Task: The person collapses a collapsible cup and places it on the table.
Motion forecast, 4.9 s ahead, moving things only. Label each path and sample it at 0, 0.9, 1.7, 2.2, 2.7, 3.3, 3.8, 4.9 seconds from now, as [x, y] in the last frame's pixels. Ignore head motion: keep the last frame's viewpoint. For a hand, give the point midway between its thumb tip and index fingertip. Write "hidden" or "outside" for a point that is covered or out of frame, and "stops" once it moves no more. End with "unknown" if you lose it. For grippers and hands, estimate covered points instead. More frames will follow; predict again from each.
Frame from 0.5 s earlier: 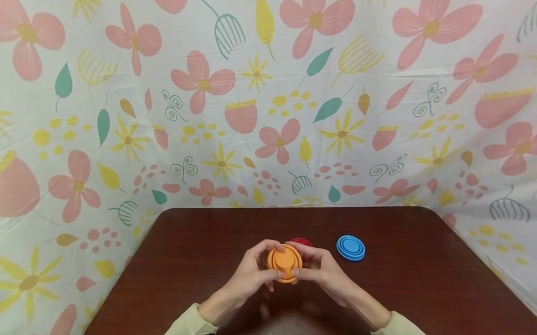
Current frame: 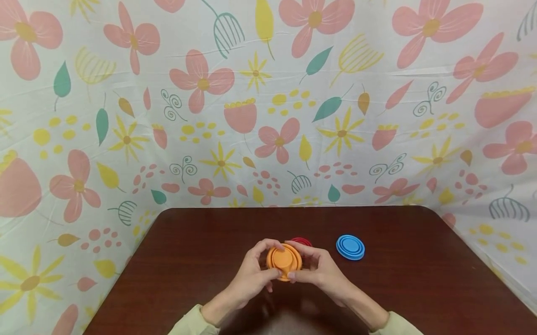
orange collapsible cup: [284, 262] [285, 262] [282, 265] [282, 265] [281, 264] [273, 260] [259, 254] [246, 253]
left hand: [292, 262] [294, 257] [291, 257] [291, 258] [290, 262] [282, 259] [266, 252] [248, 250]
right hand: [294, 258] [294, 258] [292, 263] [292, 265] [292, 263] [284, 259] [269, 254] [255, 254]

